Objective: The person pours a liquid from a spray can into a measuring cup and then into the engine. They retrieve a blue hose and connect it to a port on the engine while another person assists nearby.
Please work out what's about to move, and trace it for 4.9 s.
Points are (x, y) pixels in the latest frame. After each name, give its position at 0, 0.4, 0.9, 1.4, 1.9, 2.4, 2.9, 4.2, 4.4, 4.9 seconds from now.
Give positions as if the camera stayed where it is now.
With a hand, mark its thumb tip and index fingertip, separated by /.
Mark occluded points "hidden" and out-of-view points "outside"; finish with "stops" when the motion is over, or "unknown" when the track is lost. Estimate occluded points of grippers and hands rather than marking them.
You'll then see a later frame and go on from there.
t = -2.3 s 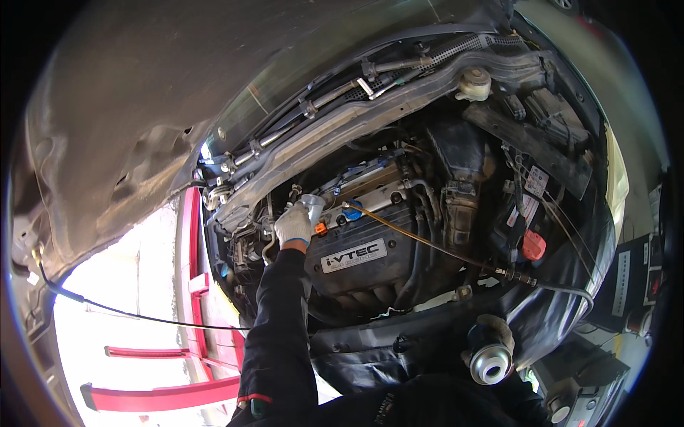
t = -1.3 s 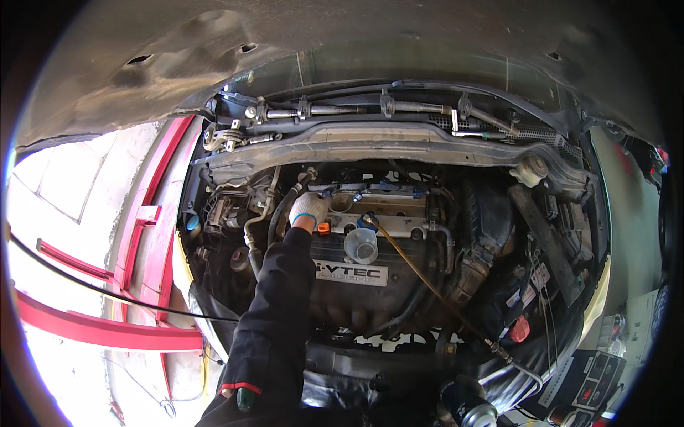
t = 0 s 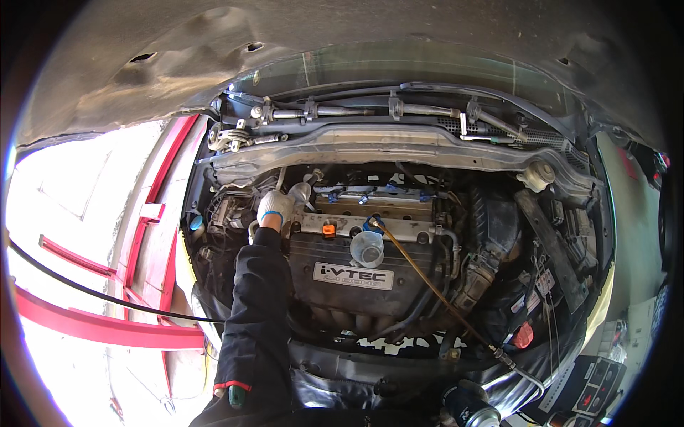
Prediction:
clear plastic measuring cup: (368, 250) (368, 250) (370, 244) (386, 319) (367, 424) outside outside stops
black and blue metal can: (470, 407) (472, 408) (470, 402) (485, 388) outside hidden hidden hidden hidden hidden
small translucent funnel: (300, 194) (317, 201) (315, 206) (315, 206) (315, 206) (315, 206) (315, 206) hidden hidden hidden
left hand: (292, 204)/(284, 203) (316, 212)/(308, 214) (357, 259)/(351, 251) (344, 365)/(341, 352) outside outside outside stops
right hand: (436, 380)/(463, 361) (435, 384)/(462, 365) (435, 394)/(464, 376) (474, 413)/(518, 383) unknown

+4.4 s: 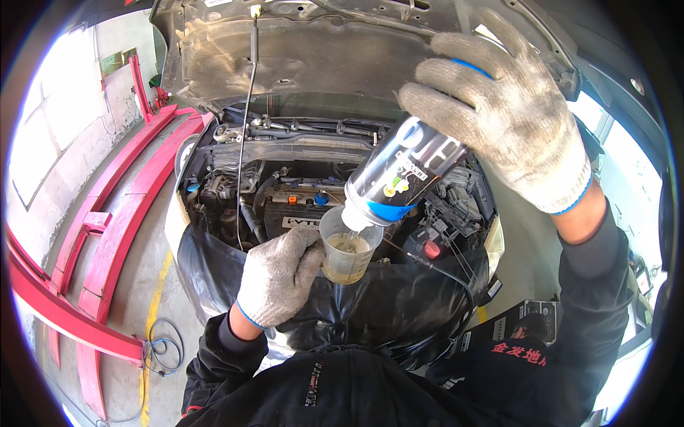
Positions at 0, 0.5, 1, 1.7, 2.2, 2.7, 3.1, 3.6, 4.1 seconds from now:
black and blue metal can: (408, 168) (402, 164) (413, 166) (387, 158) (391, 164) (388, 153) (390, 156) (384, 152) (386, 150)
left hand: (315, 250)/(314, 240) (315, 251)/(313, 241) (320, 250)/(318, 239) (323, 253)/(321, 242) (320, 251)/(317, 242) (318, 246)/(315, 237) (314, 240)/(313, 229) stops
right hand: (458, 121)/(412, 90) (451, 120)/(405, 91) (460, 137)/(422, 100) (384, 113)/(358, 107) (395, 119)/(355, 112) (434, 101)/(396, 72) (421, 118)/(380, 103) (410, 109)/(380, 98) (403, 113)/(379, 107)

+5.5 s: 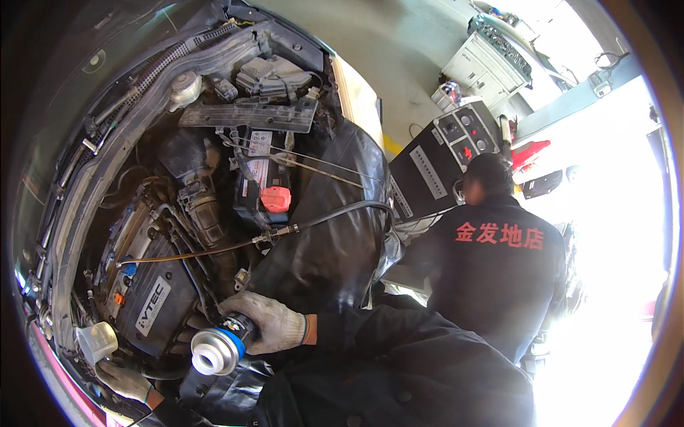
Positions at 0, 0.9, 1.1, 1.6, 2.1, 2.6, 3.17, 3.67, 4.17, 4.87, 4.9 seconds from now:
clear plastic measuring cup: (96, 343) (99, 324) (102, 318) (104, 315) (104, 313) (104, 314) stops
black and blue metal can: (224, 342) (271, 347) (272, 348) (270, 349) stops
left hand: (102, 362)/(98, 358) (96, 337)/(98, 338) (97, 329)/(99, 330) (98, 322)/(99, 325) (98, 319)/(98, 323) (97, 317)/(97, 321) (98, 318)/(96, 321) (97, 317)/(96, 320) (98, 319)/(97, 321) stops
right hand: (245, 348)/(222, 305) (266, 355)/(246, 313) (266, 355)/(246, 314) (260, 347)/(243, 314) (257, 346)/(241, 314) (258, 349)/(241, 313) (261, 354)/(243, 315) (267, 358)/(243, 316) stops

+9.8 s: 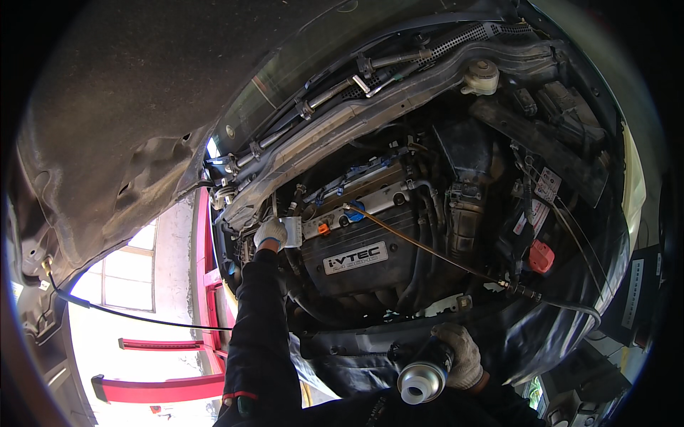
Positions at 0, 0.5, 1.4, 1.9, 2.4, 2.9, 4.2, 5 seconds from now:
clear plastic measuring cup: (291, 232) (290, 231) (290, 230) (291, 229) (292, 228) (294, 227) (306, 230) (311, 228)
left hand: (281, 223)/(277, 223) (281, 222)/(277, 222) (280, 220)/(277, 220) (281, 219)/(279, 219) (284, 220)/(281, 219) (286, 219)/(284, 217) (300, 203)/(296, 201) (304, 212)/(296, 216)
right hand: (420, 374)/(437, 333) (419, 375)/(438, 332) (419, 376)/(436, 333) (420, 376)/(436, 333) (421, 376)/(436, 334) (420, 376)/(437, 334) (425, 361)/(438, 336) (417, 371)/(436, 331)

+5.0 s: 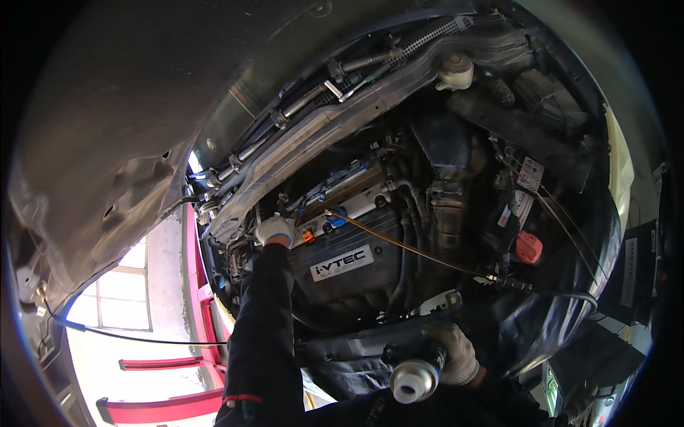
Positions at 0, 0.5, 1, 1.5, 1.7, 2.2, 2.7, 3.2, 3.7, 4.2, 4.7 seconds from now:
clear plastic measuring cup: (296, 236) (287, 264) outside outside outside outside outside outside outside hidden hidden
black and blue metal can: (419, 370) (449, 342) (543, 423) outside outside outside outside outside outside hidden hidden
left hand: (288, 221)/(281, 226) (275, 282)/(277, 277) outside outside outside outside outside outside outside unknown
right hand: (412, 371)/(427, 330) (426, 373)/(450, 332) outside/(509, 409) outside outside outside outside outside outside unknown

